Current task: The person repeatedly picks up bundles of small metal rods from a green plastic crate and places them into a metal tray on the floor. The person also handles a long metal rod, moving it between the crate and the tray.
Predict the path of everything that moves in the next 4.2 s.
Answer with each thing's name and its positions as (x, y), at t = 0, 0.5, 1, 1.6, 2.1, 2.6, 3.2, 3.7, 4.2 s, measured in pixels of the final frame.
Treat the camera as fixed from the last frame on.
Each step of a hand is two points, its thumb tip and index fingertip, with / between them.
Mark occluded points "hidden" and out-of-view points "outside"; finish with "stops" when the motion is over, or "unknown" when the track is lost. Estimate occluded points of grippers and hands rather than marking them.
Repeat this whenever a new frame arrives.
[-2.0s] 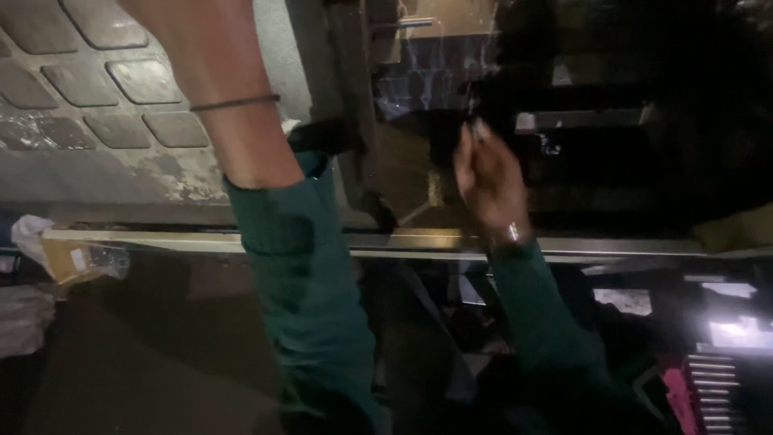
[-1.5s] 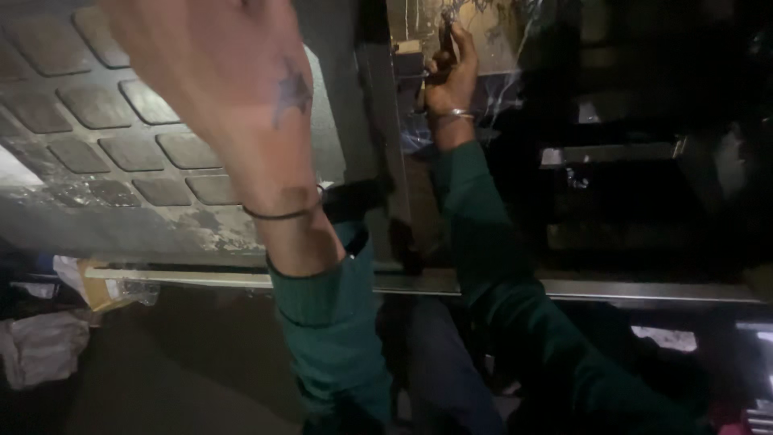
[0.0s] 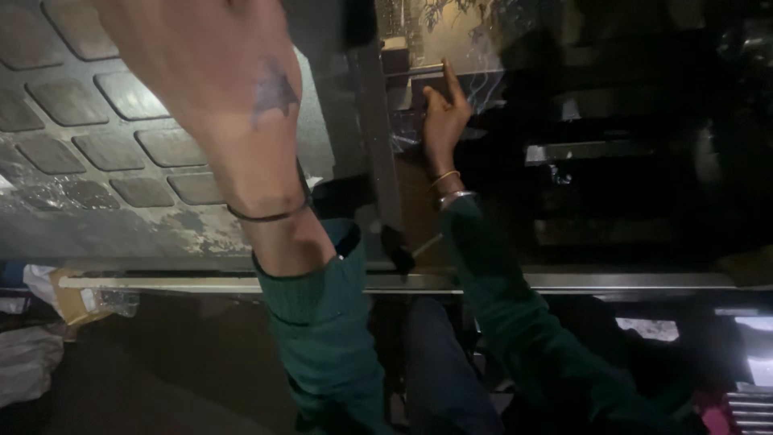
sliding machine door with bar handle: hidden hidden (159, 153) (88, 143) (119, 172) (223, 138) (256, 173) (253, 170) (260, 161)
small metal rod: hidden hidden hidden hidden hidden outside (489, 394) (322, 410) (668, 431)
right hand: (430, 90)/(448, 60) (431, 95)/(451, 57) (434, 99)/(455, 58) (716, 236)/outside (578, 264)/(771, 248) (456, 411)/(482, 406) (544, 350)/(544, 367) (418, 356)/(436, 369) (737, 429)/outside

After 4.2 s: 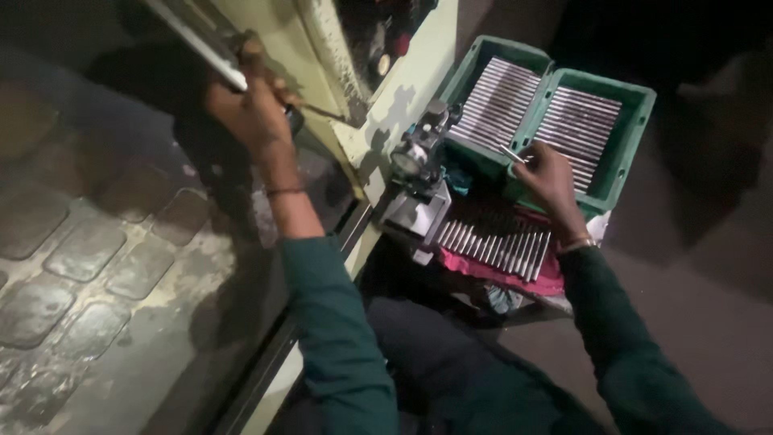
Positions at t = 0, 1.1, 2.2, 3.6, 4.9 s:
sliding machine door with bar handle: (139, 248) (182, 196) (183, 172) (228, 221) (231, 225)
small metal rod: (517, 157) hidden (510, 42) hidden (584, 73)
left hand: (253, 48)/(243, 46) (239, 41)/(235, 47) (246, 30)/(241, 23) (253, 56)/(256, 41) (247, 64)/(237, 51)
right hand: (517, 164)/(523, 156) (521, 52)/(522, 50) (515, 49)/(521, 43) (590, 97)/(599, 79) (592, 89)/(603, 76)

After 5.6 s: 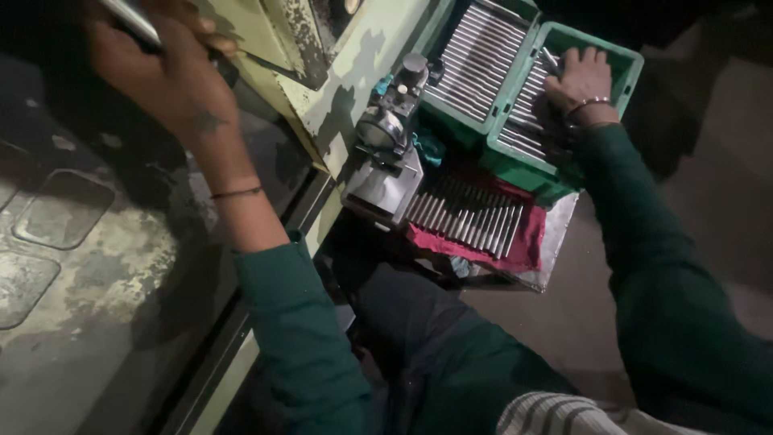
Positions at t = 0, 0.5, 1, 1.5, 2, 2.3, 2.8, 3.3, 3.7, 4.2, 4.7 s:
sliding machine door with bar handle: (109, 236) (132, 217) (148, 203) (151, 212) (152, 207) (158, 207) (148, 206) (141, 214) (123, 261) stops
bundle of metal rods: hidden (549, 127) (561, 135) (559, 139) (556, 144) (559, 136) (559, 138) (548, 140) (550, 129) (543, 129) (571, 113)
left hand: outside outside outside outside outside outside (189, 2)/outside (170, 10)/outside (272, 204)/(252, 189) (319, 331)/(318, 323) (359, 315)/(357, 304)
right hand: (554, 76)/(570, 60) (541, 131)/(566, 114) (546, 174)/(577, 122) (548, 178)/(582, 128) (543, 173)/(572, 149) (547, 164)/(576, 156) (563, 166)/(573, 153) (555, 176)/(573, 167) (555, 165)/(566, 160) (561, 158)/(563, 136) (554, 148)/(559, 127)

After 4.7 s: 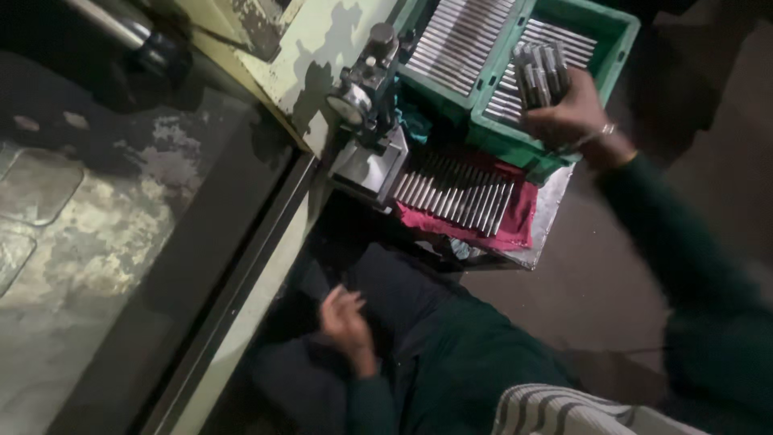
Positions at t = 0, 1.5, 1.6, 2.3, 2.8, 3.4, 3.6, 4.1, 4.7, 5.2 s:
bundle of metal rods: (541, 80) (418, 284) (420, 259) (452, 202) (480, 223) (497, 239) (494, 234) (495, 238) (499, 235) (505, 241)
left hand: (342, 297)/(340, 287) (379, 267)/(399, 241) (385, 271)/(401, 248) (388, 290)/(407, 276) (423, 194)/(418, 176) (450, 129)/(423, 119) (449, 141)/(441, 142) (449, 168)/(450, 154) (449, 154)/(438, 147) (445, 155)/(433, 137)
right hand: (525, 117)/(530, 96) (380, 314)/(375, 276) (395, 291)/(396, 252) (439, 200)/(430, 204) (473, 222)/(457, 224) (488, 239)/(476, 232) (484, 235)/(476, 231) (483, 235)/(476, 235) (489, 234)/(480, 236) (496, 237)/(487, 235)

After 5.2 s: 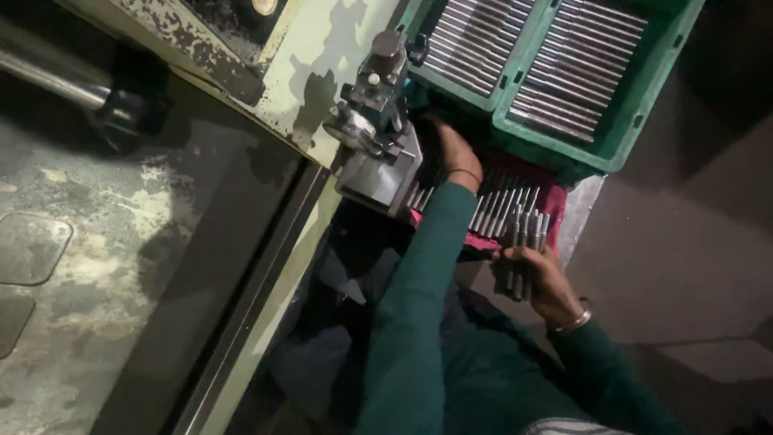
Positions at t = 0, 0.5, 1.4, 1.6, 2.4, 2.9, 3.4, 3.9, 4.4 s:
bundle of metal rods: (523, 251) (493, 220) (444, 192) (446, 196) (471, 203) (478, 200) (482, 197) (476, 202) (457, 200)
left hand: (461, 144)/(448, 123) (448, 278)/(427, 248) (366, 297)/(369, 280) (366, 295)/(370, 279) (373, 294)/(373, 280) (376, 296)/(376, 281) (379, 295)/(379, 281) (462, 267)/(460, 252) (459, 258)/(465, 239)
right hand: (513, 247)/(504, 242) (476, 219)/(466, 224) (438, 188)/(435, 192) (447, 187)/(443, 188) (481, 222)/(473, 208) (507, 203)/(511, 196) (510, 209)/(515, 208) (496, 207)/(517, 219) (478, 194)/(496, 185)

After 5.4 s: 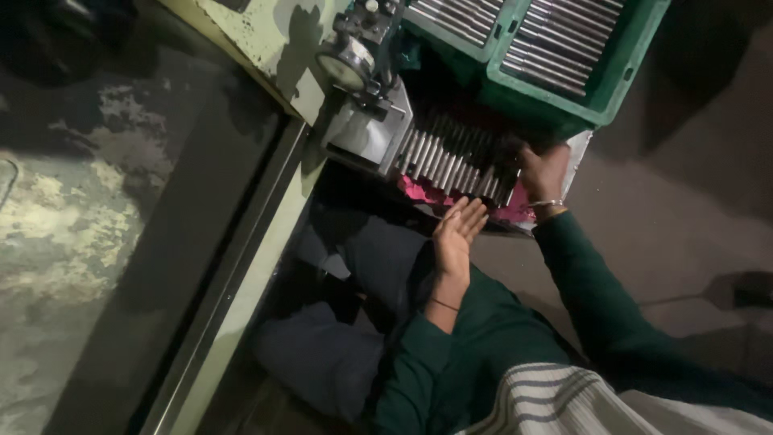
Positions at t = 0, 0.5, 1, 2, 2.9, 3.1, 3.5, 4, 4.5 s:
bundle of metal rods: (467, 163) (466, 162) (464, 161) (469, 166) (467, 165) (463, 166) (455, 166) stops
left hand: (454, 212)/(465, 196) (456, 209)/(476, 201) (470, 203)/(486, 196) (449, 194)/(449, 178) (446, 193)/(430, 184) (447, 189)/(426, 184) (458, 173)/(424, 179) (429, 185)/(399, 174) (435, 181)/(404, 174)
right hand: (520, 142)/(523, 129) (509, 147)/(512, 148) (511, 140)/(511, 136) (509, 125)/(480, 122) (483, 110)/(458, 112) (477, 111)/(468, 123) (467, 123)/(459, 117) (461, 104)/(460, 104) (456, 120)/(446, 112)

